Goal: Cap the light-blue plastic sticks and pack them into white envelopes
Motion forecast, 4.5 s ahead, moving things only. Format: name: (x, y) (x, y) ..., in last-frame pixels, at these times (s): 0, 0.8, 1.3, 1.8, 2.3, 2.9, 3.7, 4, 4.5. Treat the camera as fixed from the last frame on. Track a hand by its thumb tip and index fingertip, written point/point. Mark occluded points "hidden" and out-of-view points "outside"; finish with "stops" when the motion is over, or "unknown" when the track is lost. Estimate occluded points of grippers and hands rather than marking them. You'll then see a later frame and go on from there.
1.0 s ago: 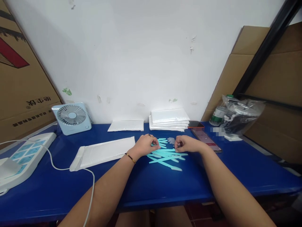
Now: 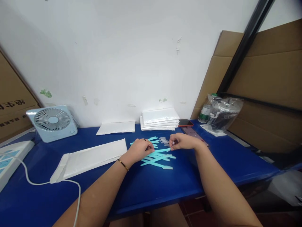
light-blue plastic stick: (157, 165) (157, 165) (157, 165) (157, 165) (157, 165) (157, 165) (158, 162) (152, 146) (147, 136)
left hand: (154, 150)/(152, 151) (154, 154)/(151, 155) (154, 154)/(151, 153) (147, 145)/(144, 145) (150, 149)/(147, 151) (138, 155)/(138, 155) (154, 162)/(152, 161) (150, 148)/(148, 150) (145, 136)/(145, 139)
right hand: (172, 150)/(172, 149) (168, 153)/(169, 151) (171, 159)/(171, 155) (167, 147)/(168, 144) (166, 147)/(166, 148) (160, 148)/(159, 147) (165, 144)/(164, 144) (163, 145)/(159, 142) (165, 131)/(163, 130)

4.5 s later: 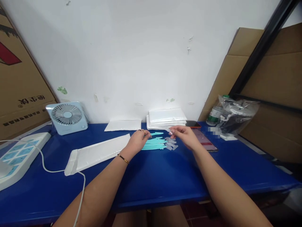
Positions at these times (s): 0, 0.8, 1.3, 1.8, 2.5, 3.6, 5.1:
bunch of light-blue plastic sticks: (154, 144) (157, 143) (161, 154) (157, 156) stops
light-blue plastic stick: (153, 134) (165, 125) (152, 142) (155, 142) stops
left hand: (151, 134)/(151, 137) (157, 140)/(152, 128) (168, 170)/(162, 149) (152, 143)/(153, 144) (148, 137)/(149, 139) (153, 142)/(152, 140) (152, 142)/(153, 140)
right hand: (172, 130)/(169, 130) (174, 129)/(174, 130) (165, 138)/(164, 137) (170, 140)/(169, 139) (169, 135)/(168, 133) (169, 137)/(168, 136) (170, 139)/(169, 138)

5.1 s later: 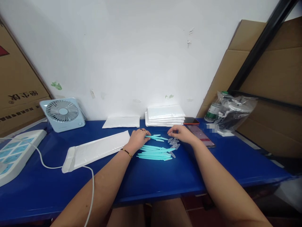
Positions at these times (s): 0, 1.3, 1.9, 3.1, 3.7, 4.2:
left hand: (150, 138)/(151, 136) (153, 137)/(151, 139) (151, 145)/(150, 146) (150, 138)/(149, 139) (154, 148)/(153, 148) (152, 140)/(152, 142)
right hand: (168, 135)/(167, 134) (166, 135)/(164, 134) (177, 138)/(178, 137) (164, 137)/(165, 137) (176, 142)/(174, 140) (173, 139)/(171, 138)

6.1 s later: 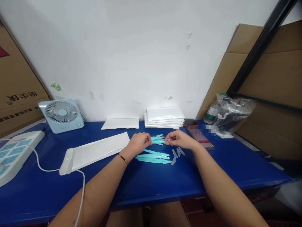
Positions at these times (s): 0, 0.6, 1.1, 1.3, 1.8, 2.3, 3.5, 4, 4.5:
left hand: (152, 143)/(150, 143) (156, 155)/(154, 155) (152, 143)/(151, 142) (151, 143)/(150, 142) (151, 143)/(150, 141) (153, 144)/(151, 142) (146, 139)/(146, 133) (148, 140)/(146, 133) (153, 146)/(152, 140)
right hand: (167, 144)/(166, 144) (175, 141)/(173, 141) (173, 140)/(173, 139) (172, 140)/(172, 140) (171, 140)/(171, 140) (166, 142)/(167, 141) (169, 136)/(167, 136) (167, 139)/(164, 135) (172, 151)/(170, 147)

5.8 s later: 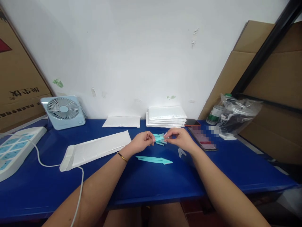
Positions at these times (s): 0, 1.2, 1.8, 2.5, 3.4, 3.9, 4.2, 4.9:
bunch of light-blue plastic sticks: (159, 141) (159, 141) (159, 141) (159, 141) (159, 141) (156, 143) (157, 146) (171, 166)
clear plastic cap: hidden (172, 155) (172, 155) (170, 154) (166, 139) hidden hidden hidden
left hand: (156, 140)/(155, 140) (154, 143)/(153, 140) (153, 142)/(153, 138) (151, 138)/(151, 137) (152, 140)/(152, 139) (154, 149)/(152, 136) (152, 149)/(151, 146) (159, 153)/(160, 147)
right hand: (165, 141)/(165, 137) (176, 134)/(176, 132) (173, 137)/(173, 135) (173, 157)/(172, 154) (166, 140)/(167, 139) (159, 153)/(155, 135) (161, 150)/(157, 145) (181, 132)/(168, 131)

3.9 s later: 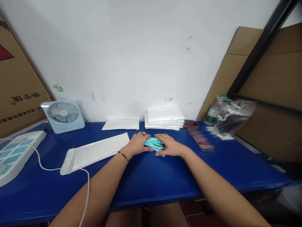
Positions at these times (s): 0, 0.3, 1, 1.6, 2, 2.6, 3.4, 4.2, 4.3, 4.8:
white padded envelope: (96, 153) (96, 153) (96, 153) (96, 153) (96, 153) (96, 153) (96, 153) (136, 164) (142, 162) (151, 165)
bunch of light-blue plastic sticks: (154, 144) (155, 147) (164, 157) (159, 150) (172, 173) (177, 159) (187, 158) (191, 154) (193, 154) (194, 153)
left hand: (153, 151)/(152, 138) (151, 151)/(150, 147) (158, 155)/(159, 149) (166, 139)/(165, 142) (180, 167)/(175, 162) (176, 160)/(167, 167) (127, 151)/(128, 151) (146, 171)/(142, 144) (143, 171)/(146, 142) (149, 175)/(156, 144)
right hand: (158, 155)/(155, 136) (161, 151)/(157, 147) (179, 134)/(167, 132) (160, 164)/(160, 141) (168, 171)/(163, 147) unknown

